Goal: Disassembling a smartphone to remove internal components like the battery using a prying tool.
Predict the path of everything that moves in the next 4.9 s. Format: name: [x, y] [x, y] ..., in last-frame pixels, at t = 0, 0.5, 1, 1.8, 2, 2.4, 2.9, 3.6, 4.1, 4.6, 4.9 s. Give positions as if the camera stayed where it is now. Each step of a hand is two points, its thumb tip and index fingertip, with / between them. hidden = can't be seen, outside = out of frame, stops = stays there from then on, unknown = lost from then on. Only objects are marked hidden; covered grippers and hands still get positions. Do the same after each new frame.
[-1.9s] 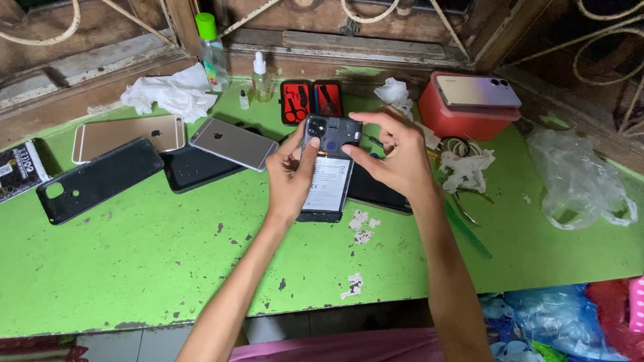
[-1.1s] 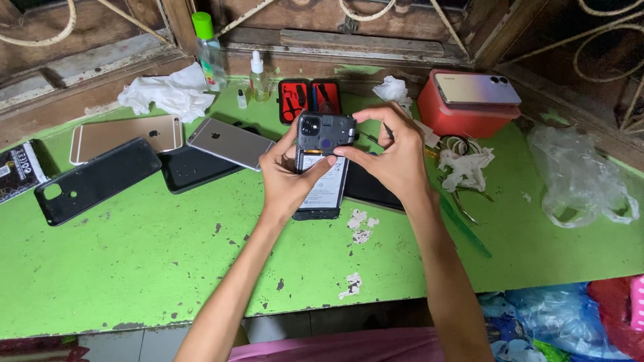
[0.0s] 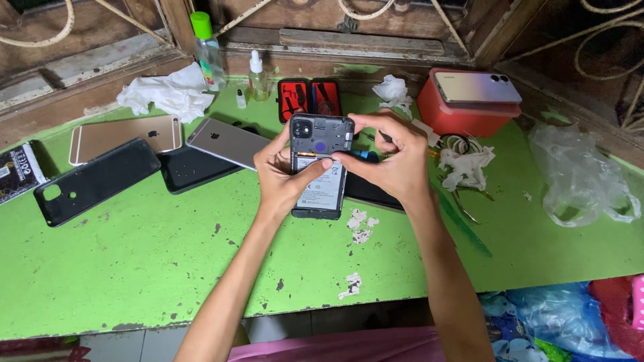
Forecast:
black smartphone with exposed battery: [319, 166] [320, 166] [321, 165] [319, 171] [318, 171] [316, 172] [316, 173] [318, 172] [313, 177] [305, 173] [307, 173]
small black precision screwdriver: [385, 137] [372, 139] hidden hidden hidden hidden hidden [356, 124] [363, 111] [365, 132] [343, 144]
left hand: [333, 166]/[303, 115] [336, 164]/[307, 114] [338, 163]/[310, 117] [335, 159]/[309, 114] [332, 157]/[308, 113] [325, 156]/[304, 118] [327, 158]/[304, 119] [333, 160]/[306, 120] [318, 144]/[304, 132] [305, 136]/[293, 128] [308, 138]/[296, 129]
right hand: [340, 152]/[351, 116] [340, 152]/[348, 117] [342, 151]/[346, 121] [341, 156]/[341, 120] [340, 154]/[340, 121] [337, 158]/[338, 124] [337, 159]/[334, 122] [340, 159]/[337, 120] [365, 122]/[348, 102] [369, 131]/[375, 125] [347, 153]/[354, 150]

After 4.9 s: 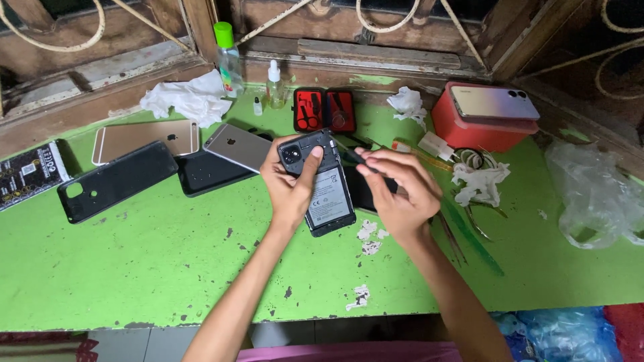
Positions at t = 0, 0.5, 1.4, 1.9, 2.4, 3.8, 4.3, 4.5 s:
black smartphone with exposed battery: [319, 183] [319, 182] [319, 182] [321, 183] [320, 184] [312, 173] [308, 170] [307, 168]
small black precision screwdriver: [356, 157] [357, 167] [352, 172] [342, 165] [340, 164] [355, 160] [343, 155] [340, 156]
left hand: [321, 148]/[310, 139] [320, 148]/[310, 139] [321, 148]/[311, 141] [324, 154]/[315, 144] [326, 156]/[319, 146] [323, 153]/[309, 141] [313, 153]/[301, 147] [310, 153]/[298, 147]
right hand: [360, 165]/[367, 163] [347, 160]/[357, 165] [346, 167]/[349, 166] [350, 175]/[345, 177] [355, 186]/[349, 185] [349, 158]/[348, 152] [360, 164]/[348, 146] [355, 164]/[345, 150]

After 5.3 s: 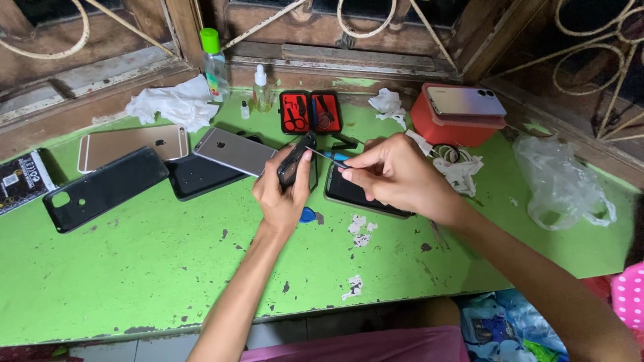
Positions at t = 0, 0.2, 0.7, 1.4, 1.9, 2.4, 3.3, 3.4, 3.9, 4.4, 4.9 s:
black smartphone with exposed battery: [304, 171] [306, 173] [307, 174] [306, 176] [306, 179] [307, 191] [313, 197] [312, 199] [316, 200] [322, 204] [322, 203]
small black precision screwdriver: [340, 164] [341, 163] [335, 157] [331, 153] [328, 148] [326, 145] [325, 130] [333, 135] [373, 162] stops
left hand: [308, 154]/[297, 149] [311, 155]/[301, 149] [310, 153]/[301, 147] [310, 153]/[301, 148] [312, 150]/[300, 143] [320, 154]/[312, 138] [320, 149]/[322, 141] [324, 150]/[325, 140] [340, 165]/[328, 136] [348, 169]/[337, 145] [348, 166]/[336, 144]
right hand: [351, 181]/[340, 170] [354, 171]/[343, 161] [357, 178]/[346, 169] [361, 167]/[360, 173] [363, 156]/[362, 165] [357, 146]/[360, 150] [313, 136]/[314, 122] [319, 141]/[323, 133] [337, 143]/[339, 153] [339, 146]/[339, 146] [347, 145]/[345, 144]

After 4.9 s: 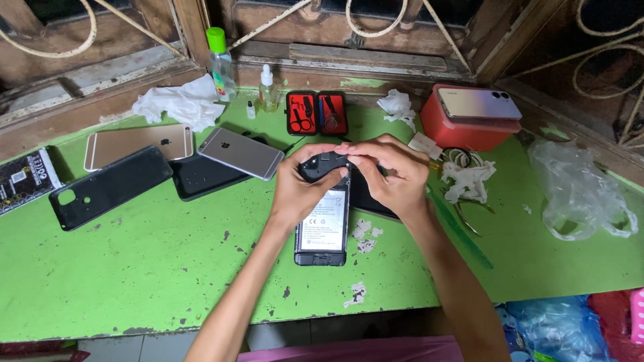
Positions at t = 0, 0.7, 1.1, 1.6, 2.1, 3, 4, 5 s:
black smartphone with exposed battery: [323, 208] [320, 201] [320, 202] [318, 202] [316, 202] [317, 203] [318, 200] [309, 204]
small black precision screwdriver: [380, 169] [363, 156] [363, 160] [367, 161] [361, 160] [366, 159] [367, 161] [373, 153]
left hand: [352, 170]/[340, 147] [334, 164]/[327, 140] [335, 166]/[331, 142] [337, 170]/[338, 145] [333, 176]/[338, 153] [335, 174]/[341, 151] [336, 167]/[330, 133] [329, 166]/[324, 139]
right hand: [350, 148]/[348, 147] [333, 162]/[337, 152] [338, 163]/[339, 160] [339, 166]/[340, 164] [338, 168]/[337, 164] [335, 164]/[339, 161] [335, 163]/[337, 155] [343, 161]/[344, 124]

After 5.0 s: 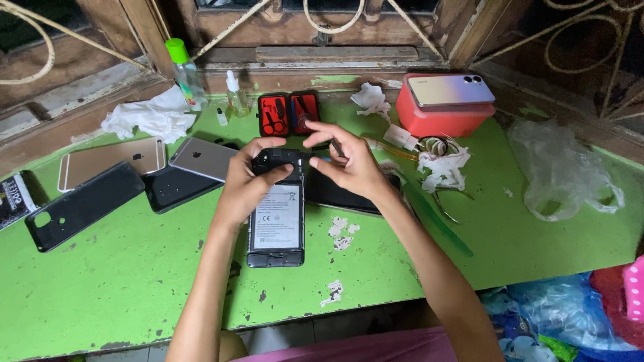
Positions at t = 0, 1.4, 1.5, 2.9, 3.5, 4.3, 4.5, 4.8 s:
black smartphone with exposed battery: [277, 207] [274, 192] [277, 186] [285, 235] [288, 231] [285, 189] stops
small black precision screwdriver: [338, 150] [333, 126] hidden hidden hidden hidden hidden hidden
left hand: [294, 167]/[287, 141] [286, 166]/[264, 125] [287, 162]/[257, 123] [320, 177]/[299, 141] [314, 176]/[294, 135] [299, 157]/[302, 131] [298, 160]/[299, 135] [300, 162]/[301, 136]
right hand: [310, 161]/[306, 124] [336, 139]/[327, 115] [333, 138]/[325, 122] [320, 159]/[312, 165] [318, 143]/[299, 162] [310, 159]/[311, 153] [312, 161]/[315, 153] [314, 160]/[317, 154]

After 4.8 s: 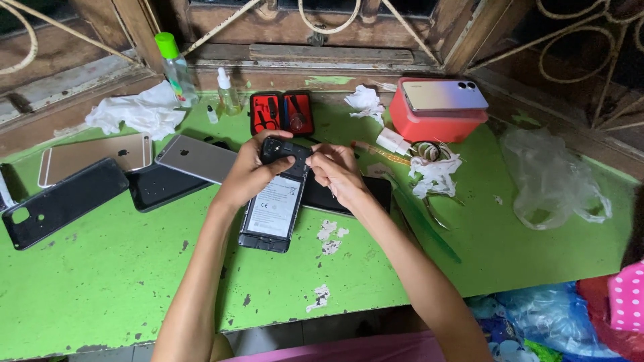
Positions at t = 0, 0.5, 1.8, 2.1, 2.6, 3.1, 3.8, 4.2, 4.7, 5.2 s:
black smartphone with exposed battery: [275, 194] [275, 192] [282, 191] [282, 191] [288, 193] [291, 195] [291, 197] [292, 196] [312, 191] [293, 148]
small black precision screwdriver: hidden hidden [333, 178] [338, 165] [337, 127] [324, 138] [319, 143] [316, 144] [322, 140] hidden
left hand: [290, 163]/[292, 137] [290, 160]/[290, 135] [293, 159]/[291, 139] [290, 156]/[290, 142] [294, 158]/[296, 149] [297, 161]/[299, 153] [300, 163]/[303, 155] [302, 164]/[302, 154] [306, 157]/[298, 149] [276, 136]/[265, 125]
right hand: [305, 161]/[308, 155] [300, 157]/[302, 149] [314, 155]/[306, 143] [325, 148]/[315, 133] [327, 134]/[339, 119] [326, 136]/[334, 125] [321, 139]/[327, 128] [318, 141]/[324, 131] [318, 143]/[319, 130] [316, 187]/[314, 129]

